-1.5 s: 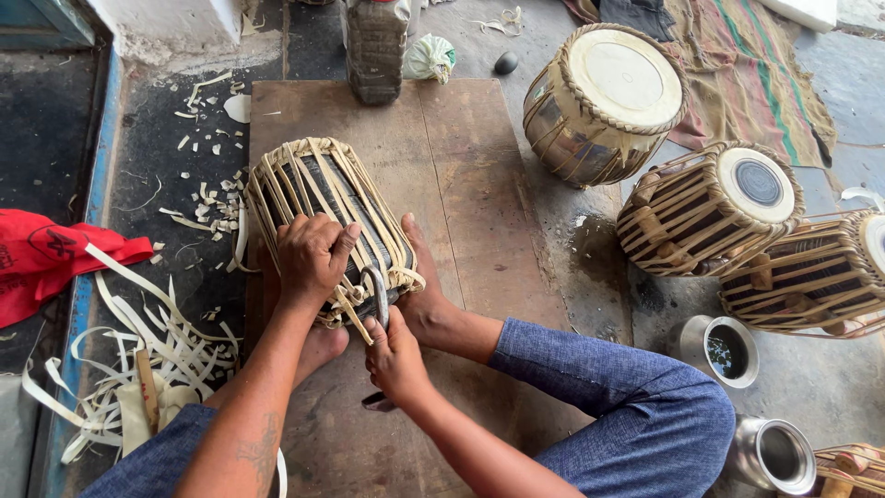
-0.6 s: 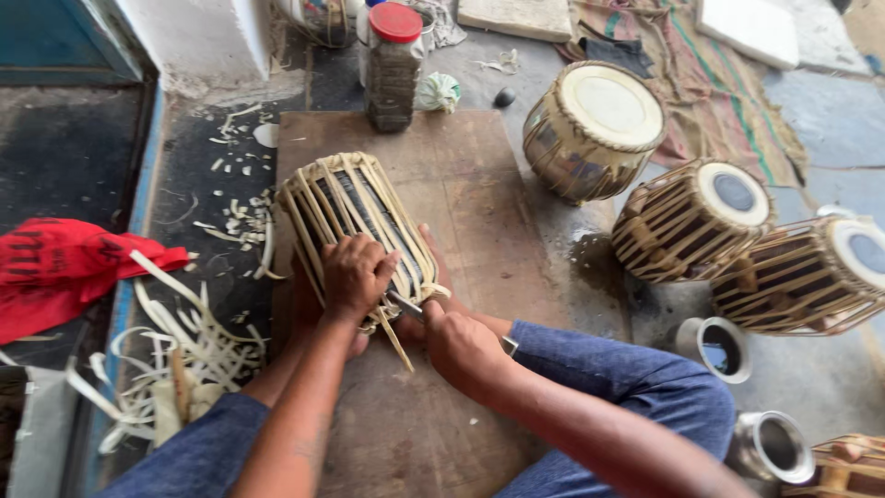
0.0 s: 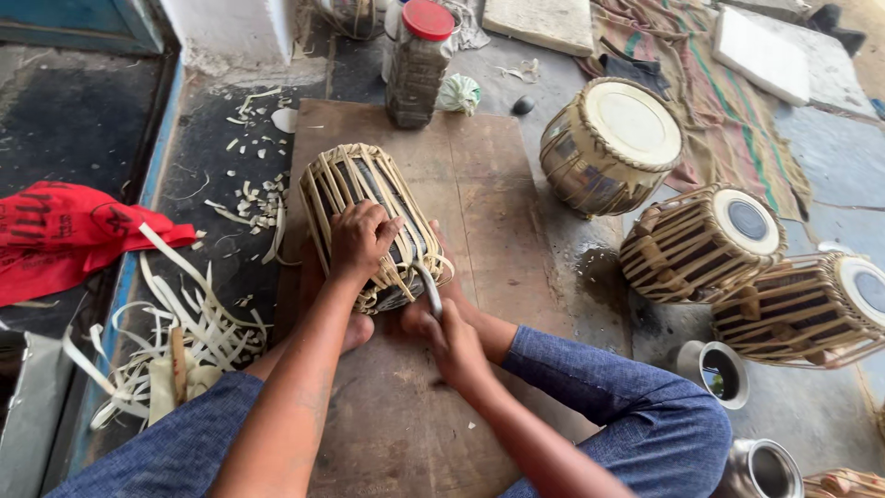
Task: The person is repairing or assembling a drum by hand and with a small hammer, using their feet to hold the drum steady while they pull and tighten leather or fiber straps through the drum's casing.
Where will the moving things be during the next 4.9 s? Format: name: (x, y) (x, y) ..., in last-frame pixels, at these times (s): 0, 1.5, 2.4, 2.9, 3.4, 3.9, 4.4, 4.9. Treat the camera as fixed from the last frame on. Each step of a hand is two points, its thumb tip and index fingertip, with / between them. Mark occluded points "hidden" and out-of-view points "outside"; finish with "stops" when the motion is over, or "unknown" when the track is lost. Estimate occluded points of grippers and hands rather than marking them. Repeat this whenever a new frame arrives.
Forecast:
black tabla drum with pale lacing: (371, 225) (367, 212) (388, 235) (378, 223) (376, 246) (371, 227) stops
small hammer with hooked metal handle: (437, 311) (449, 436) stops
pale leather lacing strap: (412, 263) (404, 292) (385, 277) (388, 289) (365, 338) (399, 355) (395, 355) (393, 348)
left hand: (402, 219)/(380, 230) (368, 181)/(363, 194) (391, 304)/(401, 324) (391, 321)/(396, 347) (364, 389)/(381, 398) (395, 408)/(403, 412) (393, 416)/(402, 394) (398, 419)/(401, 414)
right hand: (425, 317)/(435, 314) (401, 297)/(398, 264) (439, 267)/(423, 282) (405, 259)/(420, 249) (405, 302)/(409, 297) (406, 427)/(413, 398) (403, 412)/(408, 410) (400, 404)/(397, 400)

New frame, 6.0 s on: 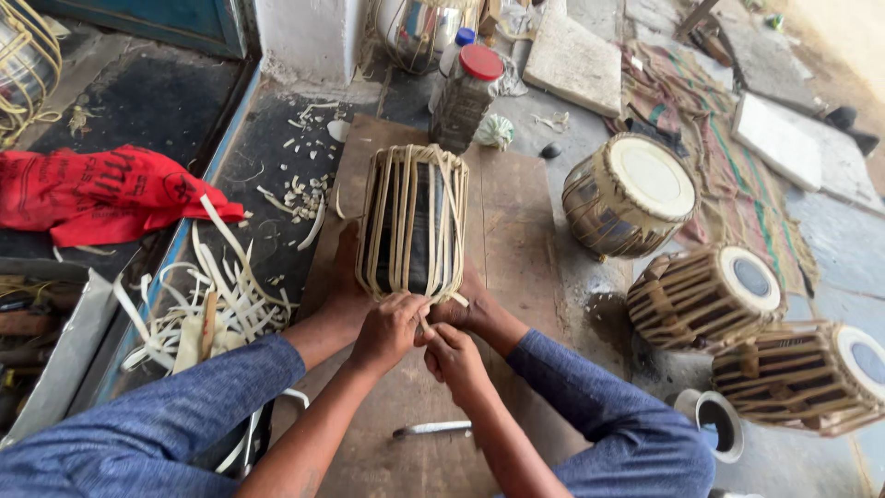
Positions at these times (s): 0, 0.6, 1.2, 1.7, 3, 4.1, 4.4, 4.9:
black tabla drum with pale lacing: (412, 224) (407, 198) (405, 202) (406, 195) (405, 211) (420, 201) (422, 200) (420, 224)
pale leather lacing strap: (423, 321) (434, 292) (430, 275) (430, 266) (418, 292) (418, 281) (417, 279) (415, 289)
left hand: (421, 308)/(423, 301) (420, 289)/(429, 276) (417, 276)/(423, 289) (410, 279)/(422, 290) (411, 281)/(410, 275) (412, 280)/(420, 282) (412, 284)/(419, 285) (404, 294)/(403, 294)
right hand: (427, 335)/(420, 350) (450, 296)/(445, 311) (450, 265)/(441, 252) (416, 269)/(407, 257) (429, 301)/(425, 291) (418, 299)/(424, 282) (420, 285)/(427, 272) (432, 262)/(426, 263)

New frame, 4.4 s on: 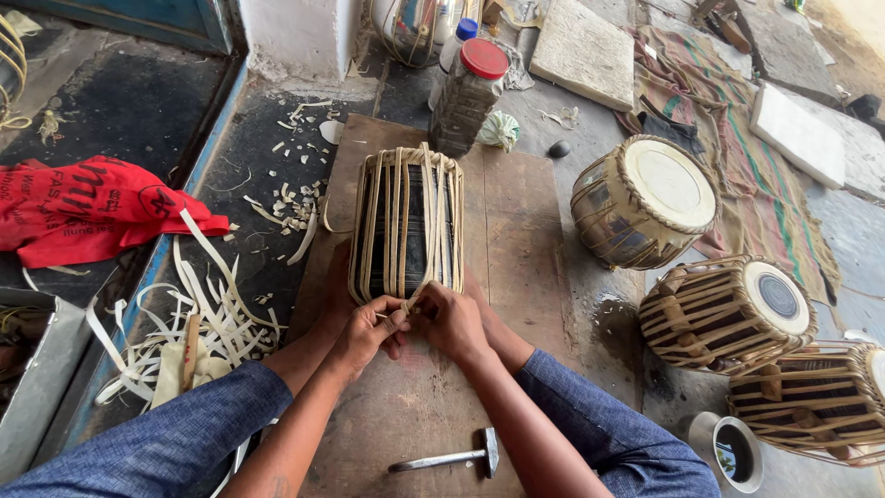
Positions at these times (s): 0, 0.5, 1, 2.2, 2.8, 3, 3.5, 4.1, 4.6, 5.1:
black tabla drum with pale lacing: (407, 227) (405, 244) (413, 274) (412, 280) (416, 265) (415, 255) (410, 248) (406, 242) (412, 240) (406, 249)
pale leather lacing strap: (407, 307) (404, 319) (398, 358) (425, 367) (421, 337) (419, 323) (412, 312) (425, 315) (400, 280) (435, 301)
left hand: (402, 313)/(409, 312) (392, 324)/(393, 323) (391, 342)/(385, 343) (411, 368)/(404, 373) (416, 353)/(428, 358) (415, 360)/(416, 354) (409, 340)/(414, 334) (417, 246)/(427, 258) (408, 258)/(406, 263) (401, 269)/(420, 282)
right hand: (410, 315)/(418, 300) (422, 290)/(416, 291) (438, 331)/(428, 365) (441, 380)/(427, 405) (436, 325)/(434, 294) (430, 293)/(435, 283) (421, 296)/(436, 283) (401, 379)/(411, 362) (430, 246)/(449, 231) (435, 341)/(434, 354)

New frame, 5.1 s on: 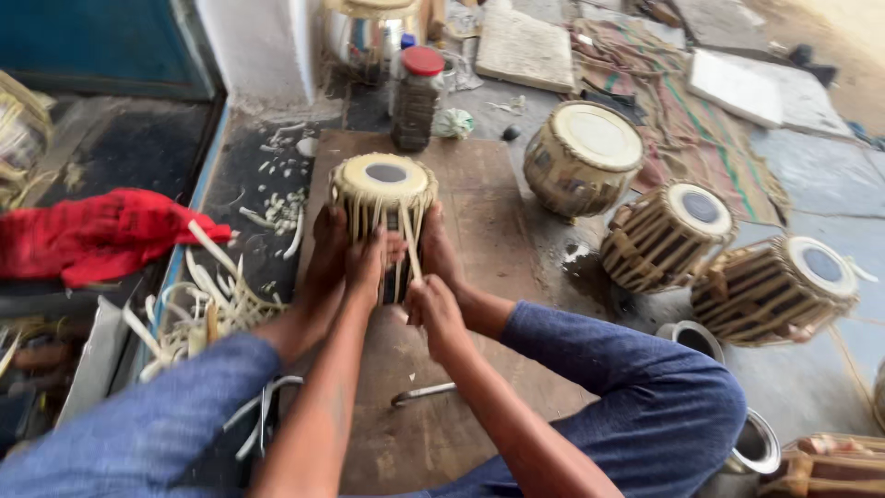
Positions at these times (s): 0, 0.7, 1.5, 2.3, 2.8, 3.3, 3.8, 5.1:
small hammer with hooked metal handle: (429, 391) (429, 391) (456, 350) (443, 240) (417, 417) stops
pale leather lacing strap: (413, 260) (417, 325) (433, 351) (433, 349) (417, 318) (419, 265) (403, 264) (376, 297)
left hand: (381, 235)/(399, 247) (397, 243)/(396, 260) (408, 223)/(398, 234) (405, 246)/(397, 254) (404, 257)/(397, 265) (385, 236)/(396, 251) (397, 285)/(402, 302) (383, 196)/(389, 203)
right hand: (417, 294)/(418, 305) (442, 355)/(442, 317) (460, 357)/(454, 346) (451, 248)/(449, 257) (417, 335)/(413, 345) (417, 302)/(412, 332) (417, 250)/(418, 242) (397, 328)/(392, 331)

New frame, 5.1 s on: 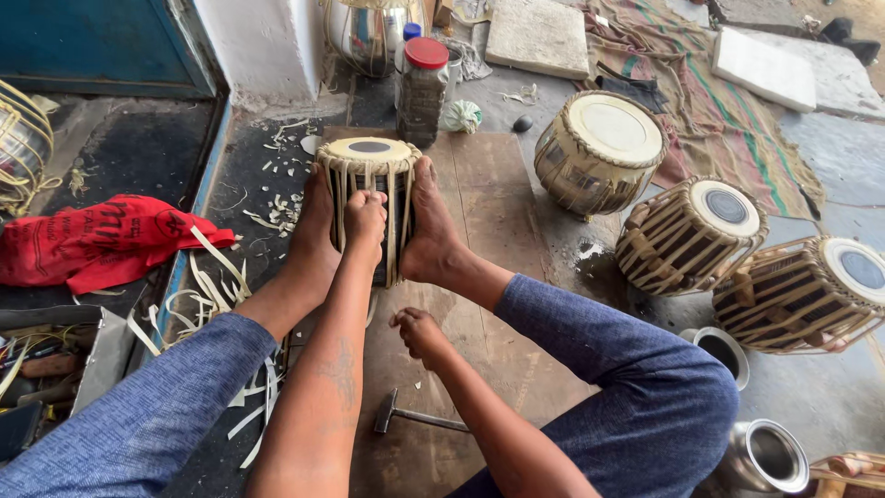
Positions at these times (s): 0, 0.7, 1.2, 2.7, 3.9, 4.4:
black tabla drum with pale lacing: (368, 205) (367, 213) (369, 222) (379, 231) (370, 209) (371, 205)
small hammer with hooked metal handle: (420, 418) (420, 418) (420, 418) (420, 418) (433, 365) (425, 283)
pale leather lacing strap: (373, 297) (412, 386) (398, 341) (437, 350) (418, 190) (402, 188)
left hand: (375, 190)/(382, 197) (378, 212)/(380, 214) (385, 230)/(379, 233) (377, 175)/(343, 155) (373, 206)/(381, 209) (378, 195)/(373, 199)
right hand: (398, 327)/(394, 330) (411, 376)/(386, 358) (403, 359)/(411, 388) (425, 205)/(386, 216) (422, 367)/(428, 371) (418, 283)/(427, 287)

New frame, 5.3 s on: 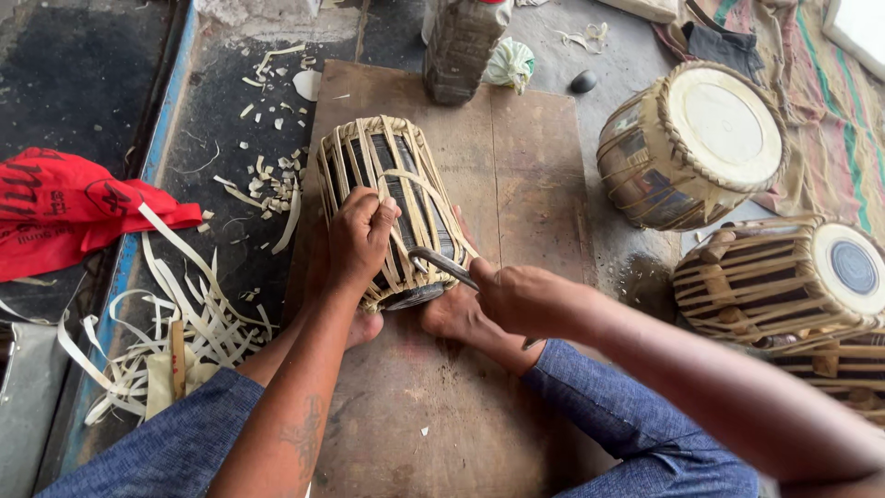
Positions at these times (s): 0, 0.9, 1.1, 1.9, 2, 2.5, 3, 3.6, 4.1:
small hammer with hooked metal handle: (470, 281) (525, 406) (478, 358) (426, 310) (420, 312) (457, 349) (473, 492) (441, 434) (449, 423)
pale leather lacing strap: (422, 187) (440, 196) (431, 188) (429, 187) (430, 186) (434, 208) (462, 206) (432, 217) (473, 309)
left hand: (392, 197)/(393, 210) (402, 202)/(393, 208) (398, 197)/(386, 206) (395, 196)/(385, 211) (394, 195)/(384, 211) (397, 206)/(389, 215) (405, 199)/(400, 203) (395, 161)/(383, 157) (438, 221)/(424, 211)
right hand: (489, 301)/(494, 285) (522, 419)/(523, 434) (467, 371)/(472, 373) (410, 315)/(415, 322) (400, 316)/(403, 322) (444, 362)/(459, 350) (410, 287)/(382, 266) (458, 213)/(409, 217) (426, 301)/(425, 287)

